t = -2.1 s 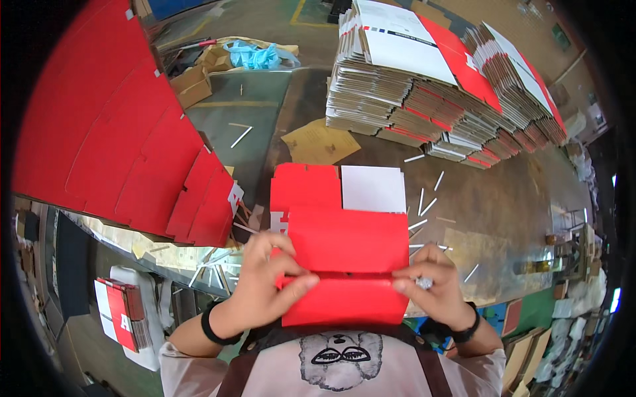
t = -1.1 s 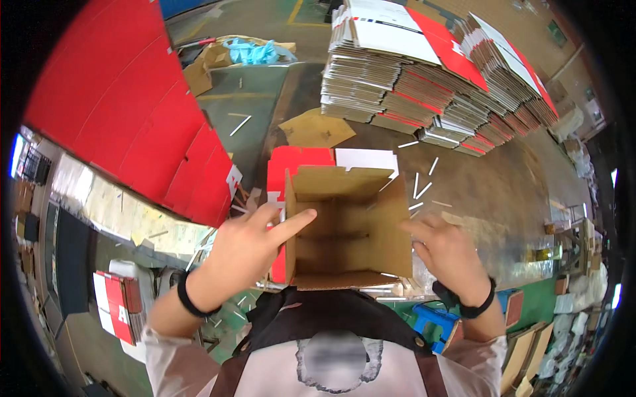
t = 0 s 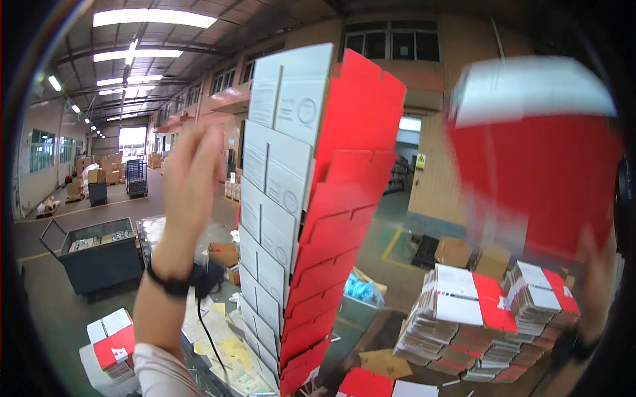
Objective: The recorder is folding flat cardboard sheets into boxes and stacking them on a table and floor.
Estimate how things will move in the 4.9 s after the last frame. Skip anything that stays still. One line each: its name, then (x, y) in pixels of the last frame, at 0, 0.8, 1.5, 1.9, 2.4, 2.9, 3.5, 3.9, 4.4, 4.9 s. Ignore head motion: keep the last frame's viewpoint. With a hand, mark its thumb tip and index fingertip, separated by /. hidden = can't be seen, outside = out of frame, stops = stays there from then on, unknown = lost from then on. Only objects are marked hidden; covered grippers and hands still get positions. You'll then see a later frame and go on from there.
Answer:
red and white cardboard box: (532, 164) (336, 38) hidden hidden hidden hidden hidden hidden hidden hidden
red and white cardboard box: (388, 387) (388, 387) (388, 387) outside (443, 390) outside outside outside outside outside
left hand: (214, 138)/(221, 138) (244, 44)/(258, 58) (297, 306)/(300, 277) outside/(337, 396) outside (346, 395)/outside outside/(414, 393) (336, 395)/(335, 383) outside outside
right hand: (572, 227)/(571, 209) (432, 42)/(411, 34) outside outside (433, 392)/(445, 363) outside outside outside outside outside

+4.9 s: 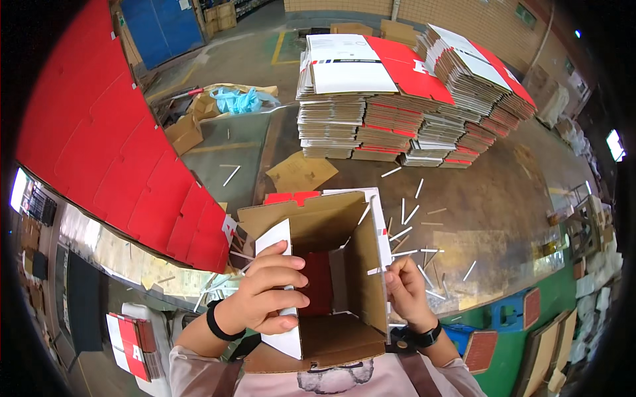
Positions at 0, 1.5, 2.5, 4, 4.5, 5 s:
left hand: (297, 321)/(300, 301) (335, 322)/(360, 311) (291, 277)/(272, 249) (241, 311)/(235, 288) (25, 217)/(25, 203) unknown
right hand: (385, 277)/(392, 276) (326, 279)/(302, 243) (359, 268)/(367, 255) (391, 288)/(384, 264) unknown

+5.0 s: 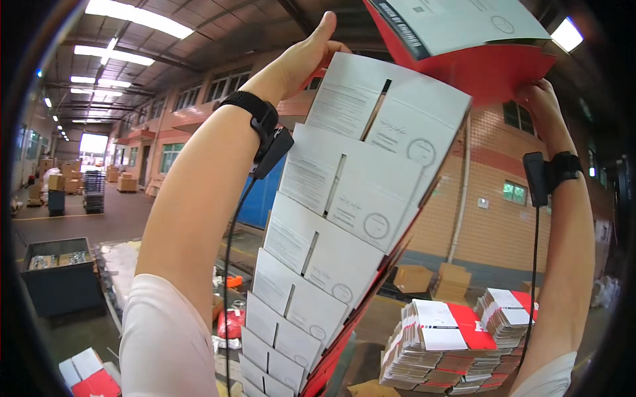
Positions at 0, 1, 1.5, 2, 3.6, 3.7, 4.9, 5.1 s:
tall stack of nested red and white boxes: (333, 243) (333, 243) (323, 303) (224, 281) hidden hidden hidden hidden
left hand: (341, 26)/(358, 58) (262, 158)/(262, 165) outside/(252, 388) outside unknown
right hand: (522, 83)/(515, 74) (401, 273)/(396, 264) (349, 353)/(325, 356) (304, 381)/(267, 374) unknown

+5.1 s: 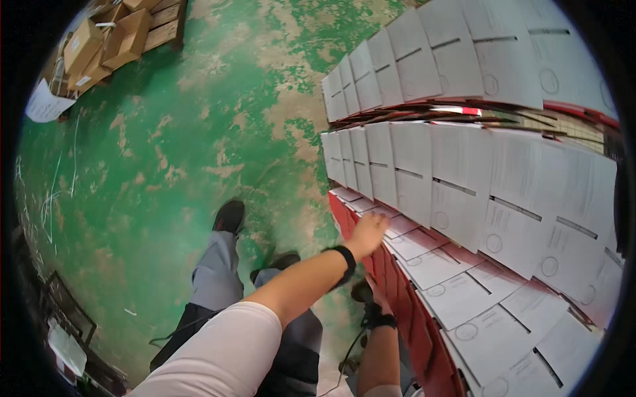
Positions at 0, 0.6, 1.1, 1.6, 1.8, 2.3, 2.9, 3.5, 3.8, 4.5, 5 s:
red and white cardboard box: hidden (471, 380) (484, 329) (487, 292) (487, 303) (530, 286) hidden hidden hidden hidden hidden
tall stack of nested red and white boxes: (457, 303) (451, 324) (451, 307) (471, 273) (467, 287) (474, 275) hidden hidden hidden hidden hidden
left hand: (386, 217)/(379, 216) (439, 310)/(418, 289) (468, 278)/(454, 273) (503, 286)/(465, 272) (489, 314)/(449, 291) (134, 353)/(130, 337) (76, 341)/(83, 337) unknown
right hand: (400, 269)/(385, 253) (467, 369)/(455, 346) (468, 324)/(454, 306) (469, 304)/(457, 285) (472, 305)/(461, 285) (461, 327)/(449, 321) (90, 24)/(102, 19) unknown

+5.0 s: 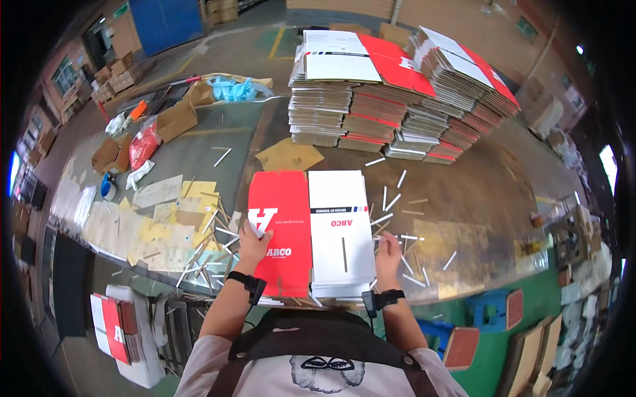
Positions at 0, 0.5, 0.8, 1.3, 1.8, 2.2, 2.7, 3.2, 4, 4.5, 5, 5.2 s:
red and white cardboard box: (310, 231) (312, 207) (296, 188) (282, 241) (286, 218) (321, 223) (341, 230) (382, 237) (329, 227) (323, 226) (321, 236) (324, 248)
left hand: (272, 233)/(245, 218) (257, 247)/(242, 224) (210, 253)/(243, 231) (275, 184)/(314, 216) (311, 192)/(294, 178) (330, 228)/(322, 210) (276, 237)/(275, 222) (330, 277)/(367, 240) (318, 249)/(299, 240) (330, 282)/(330, 252) (332, 298)/(354, 287) (331, 297)/(347, 291)
right hand: (379, 238)/(379, 233) (382, 220)/(384, 216) (403, 192)/(427, 169) (397, 193)/(393, 169) (352, 211)/(363, 212) (356, 255)/(366, 241) (403, 228)/(412, 215) (423, 241)/(424, 232) (344, 284)/(368, 265) (335, 289)/(331, 248) (333, 201)/(323, 168) (330, 245)/(316, 203)

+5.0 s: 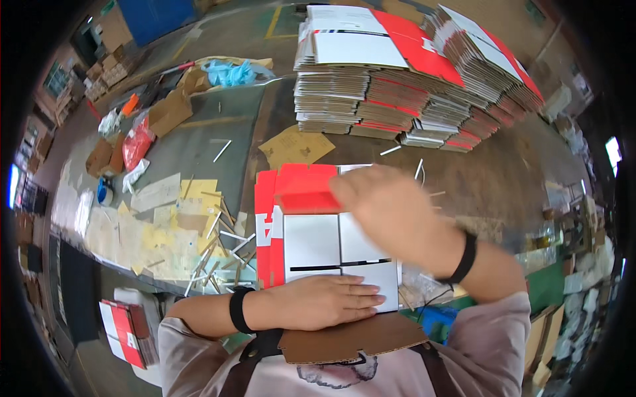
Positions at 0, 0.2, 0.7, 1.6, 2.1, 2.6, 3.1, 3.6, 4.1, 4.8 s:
red and white cardboard box: (341, 266) (346, 279) (340, 267) (369, 211) (343, 253) (325, 243) (186, 212) (192, 208) (192, 208) hidden
red and white cardboard box: (318, 170) (318, 170) (318, 170) (318, 170) (318, 170) (318, 170) (318, 170) (330, 226) (385, 247) (467, 257)
left hand: (350, 320)/(373, 306) (350, 319)/(365, 310) (315, 351)/(334, 329) (291, 303)/(288, 237) (274, 263)/(273, 241) (248, 262)/(259, 254) (160, 247)/(161, 235) (277, 222)/(264, 218) (261, 312)/(315, 286) (283, 234)/(274, 212)
right hand: (353, 219)/(339, 180) (350, 272)/(333, 225) (405, 340)/(385, 302) (458, 252)/(430, 236) (405, 257)/(390, 241) (393, 252)/(382, 222) (396, 244)/(398, 227) (387, 227)/(396, 225) (374, 228)/(390, 173) (380, 244)/(396, 220)

